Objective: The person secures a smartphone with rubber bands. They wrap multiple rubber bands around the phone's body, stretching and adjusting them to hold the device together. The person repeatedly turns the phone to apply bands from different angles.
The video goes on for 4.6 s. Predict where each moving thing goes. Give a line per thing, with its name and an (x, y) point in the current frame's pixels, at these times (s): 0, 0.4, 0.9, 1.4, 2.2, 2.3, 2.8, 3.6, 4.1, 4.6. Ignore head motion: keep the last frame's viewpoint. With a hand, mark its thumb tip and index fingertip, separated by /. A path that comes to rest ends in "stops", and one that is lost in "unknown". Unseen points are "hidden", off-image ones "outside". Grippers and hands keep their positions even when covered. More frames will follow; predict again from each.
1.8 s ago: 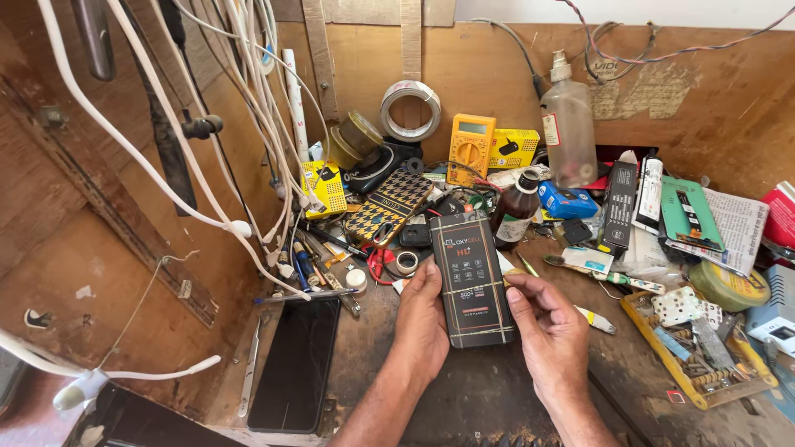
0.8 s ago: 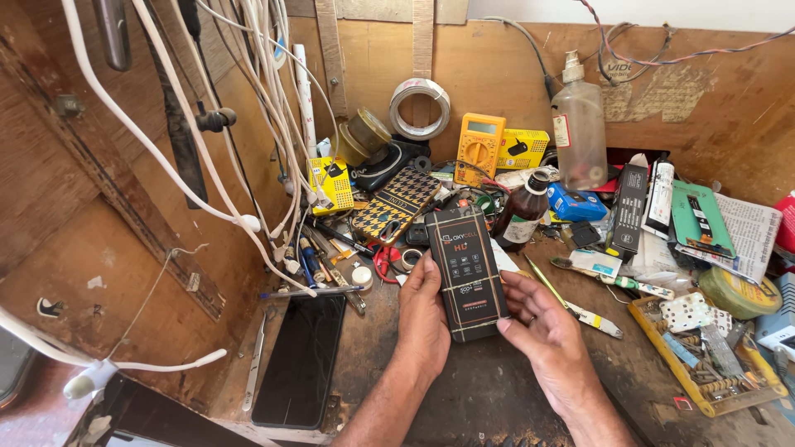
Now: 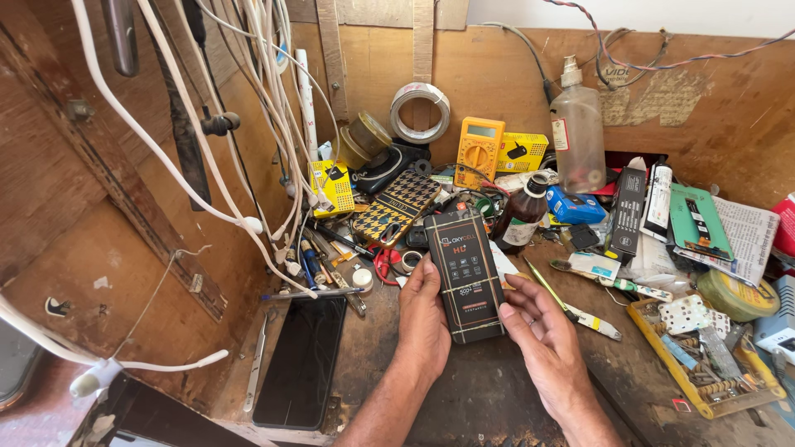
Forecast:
black smartphone with printed screen film: (466, 276) (472, 282) (473, 282) (471, 283) (472, 284) (473, 284) (472, 284) (473, 284) (504, 316) (518, 316)
left hand: (428, 261)/(449, 250) (432, 264)/(452, 248) (433, 264)/(451, 248) (431, 266)/(447, 250) (431, 265)/(450, 250) (434, 265)/(451, 248) (431, 266)/(450, 252) (432, 266)/(452, 251) (471, 279)/(495, 294) (448, 276)/(467, 277)
right hand: (507, 310)/(508, 282) (512, 297)/(510, 268) (520, 297)/(510, 281) (512, 300)/(509, 284) (520, 300)/(512, 286) (519, 297)/(506, 287) (512, 303)/(507, 287) (513, 307)/(510, 291) (571, 249)/(500, 255) (582, 246)/(513, 251)

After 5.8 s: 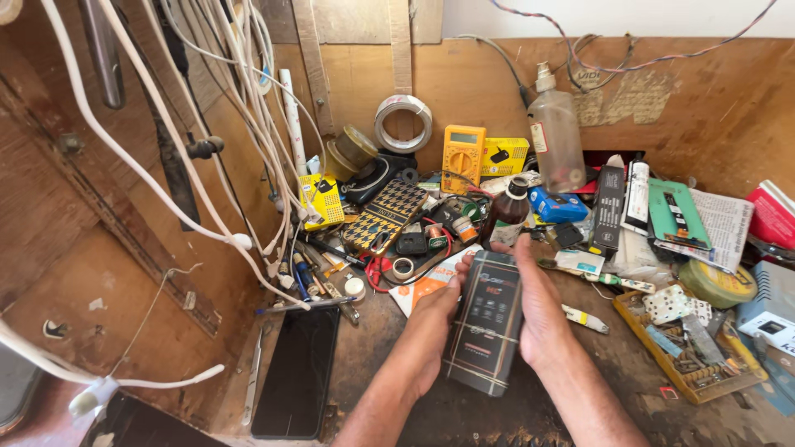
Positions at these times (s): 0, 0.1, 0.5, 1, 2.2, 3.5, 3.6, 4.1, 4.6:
black smartphone with printed screen film: (487, 322) (483, 322) (471, 300) (464, 300) (432, 303) (422, 314) (422, 316) (426, 316) (428, 319)
left hand: (453, 281)/(479, 286) (454, 280)/(483, 284) (427, 273)/(460, 270) (416, 273)/(449, 266) (395, 237)/(452, 252) (386, 242)/(457, 269) (385, 242)/(457, 270) (388, 245)/(457, 270) (404, 249)/(465, 276)
right hand: (528, 239)/(491, 247) (521, 235)/(493, 244) (521, 312)/(513, 302) (494, 321)/(497, 303) (535, 289)/(531, 283) (491, 286)/(497, 286) (488, 288)/(492, 287) (485, 286)/(490, 288) (483, 288)/(483, 287)

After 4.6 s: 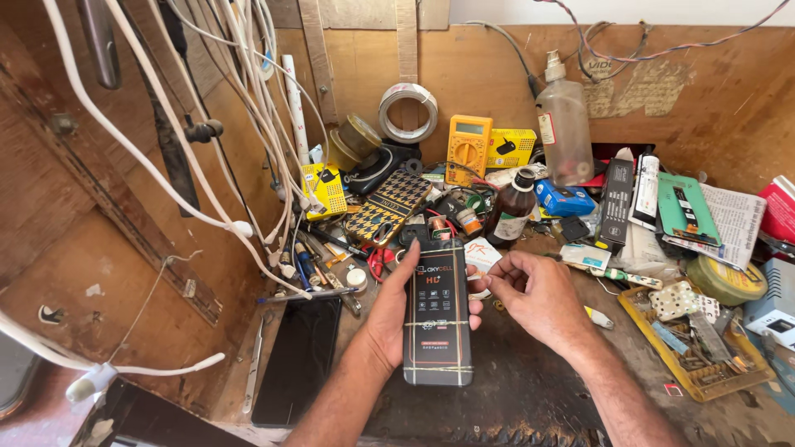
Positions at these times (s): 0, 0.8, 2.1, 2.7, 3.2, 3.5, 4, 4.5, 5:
black smartphone with printed screen film: (436, 312) (434, 305) (437, 306) (449, 334) (450, 298) (453, 305) (456, 297) (461, 287) (451, 288)
thin yellow rubber band: (484, 284) (503, 291) (513, 324) (512, 295) (512, 268) (480, 273) hidden hidden hidden
left hand: (412, 240)/(474, 268) (462, 279)/(477, 281) (471, 317)/(482, 289) (510, 338)/(513, 317) (473, 255)/(496, 271) (447, 230)/(501, 260) (448, 239)/(462, 258) (488, 333)/(445, 249) (472, 313)/(465, 274)
right hand: (492, 281)/(492, 280) (517, 265)/(511, 275) (542, 265)/(541, 280) (470, 274)/(475, 290) (538, 248)/(528, 244) (514, 249)/(493, 259) (511, 239)/(493, 246) (496, 232)/(486, 241) (494, 264)/(489, 255)

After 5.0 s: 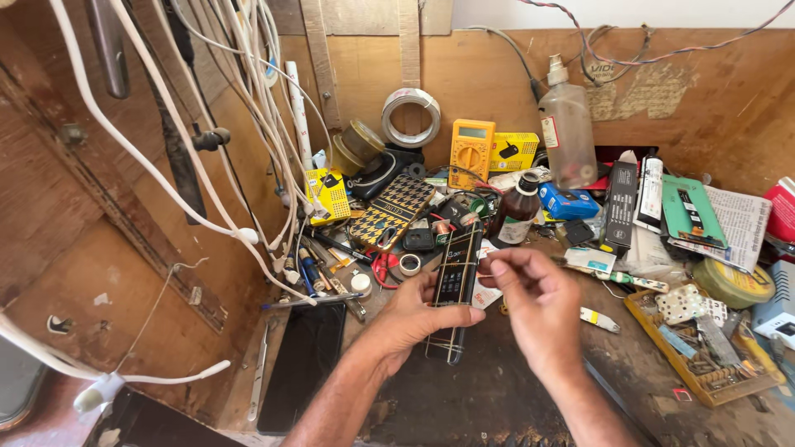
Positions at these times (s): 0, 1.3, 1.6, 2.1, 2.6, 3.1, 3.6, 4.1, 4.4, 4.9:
black smartphone with printed screen film: (455, 292) (458, 294) (462, 282) (478, 291) (481, 294) (484, 296) (484, 296) (484, 295) (476, 290) (462, 282)
left hand: (476, 316)/(468, 278) (482, 319)/(467, 283) (488, 320)/(461, 267) (498, 301)/(472, 252) (468, 271)/(433, 221) (463, 272)/(438, 229) (462, 274)/(440, 235) (460, 272)/(441, 236) (433, 253)/(459, 252) (419, 261)/(445, 252)
right hand: (497, 267)/(493, 258) (502, 271)/(498, 260) (521, 240)/(479, 237) (524, 251)/(495, 245) (522, 254)/(493, 252) (526, 255)/(496, 252) (528, 255)/(497, 254) (528, 253)/(497, 252) (522, 246)/(497, 241) (519, 268)/(499, 257)

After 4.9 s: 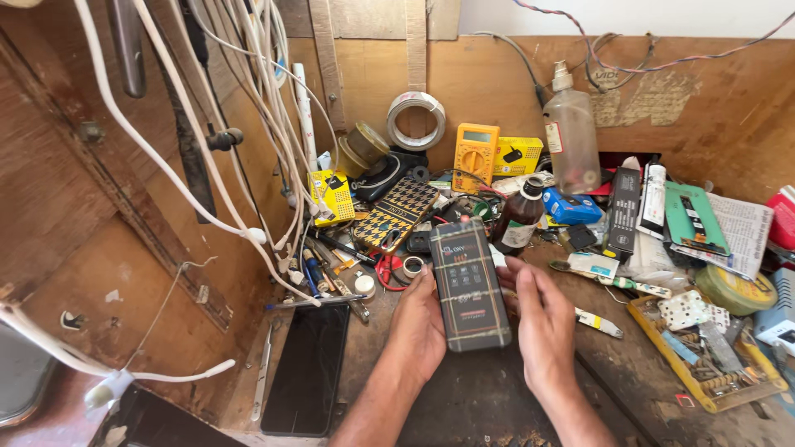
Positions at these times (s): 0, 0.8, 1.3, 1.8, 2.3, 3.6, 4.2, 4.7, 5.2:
black smartphone with printed screen film: (470, 287) (468, 287) (470, 290) (469, 292) (465, 287) (464, 290) (467, 299) (467, 306) (464, 306)
left hand: (426, 265)/(452, 257) (425, 268)/(447, 257) (429, 270)/(450, 257) (427, 271)/(452, 258) (422, 270)/(443, 261) (421, 268)/(446, 256) (424, 275)/(450, 265) (425, 281)/(453, 270) (428, 285)/(448, 271)
right hand: (527, 273)/(506, 262) (505, 275)/(497, 260) (504, 279)/(501, 264) (501, 280)/(499, 268) (504, 289)/(499, 271) (476, 327)/(485, 275) (507, 290)/(481, 281) (494, 302)/(477, 294) (468, 348)/(473, 293)

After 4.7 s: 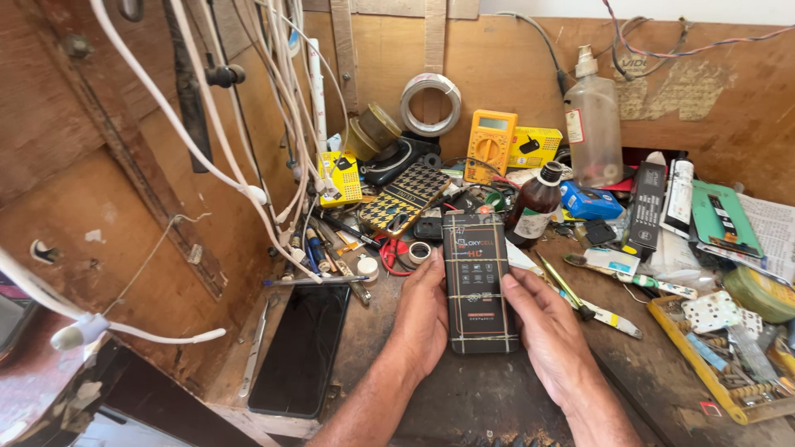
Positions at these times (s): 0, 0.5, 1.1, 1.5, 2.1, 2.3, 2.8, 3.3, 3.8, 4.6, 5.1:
left hand: (435, 253)/(466, 244) (438, 258)/(461, 245) (435, 257)/(460, 246) (433, 255)/(459, 249) (435, 257)/(461, 250) (436, 260)/(461, 250) (434, 259)/(460, 247) (431, 260)/(459, 248) (427, 260)/(451, 244) (427, 256)/(449, 239) (410, 247)/(458, 244)
right hand: (510, 280)/(490, 272) (478, 327)/(486, 270) (474, 336)/(479, 266) (502, 287)/(488, 274) (509, 280)/(487, 278) (476, 316)/(476, 275) (512, 282)/(487, 278) (525, 282)/(495, 278) (520, 288)/(498, 273) (518, 288)/(500, 269) (514, 287)/(505, 270)

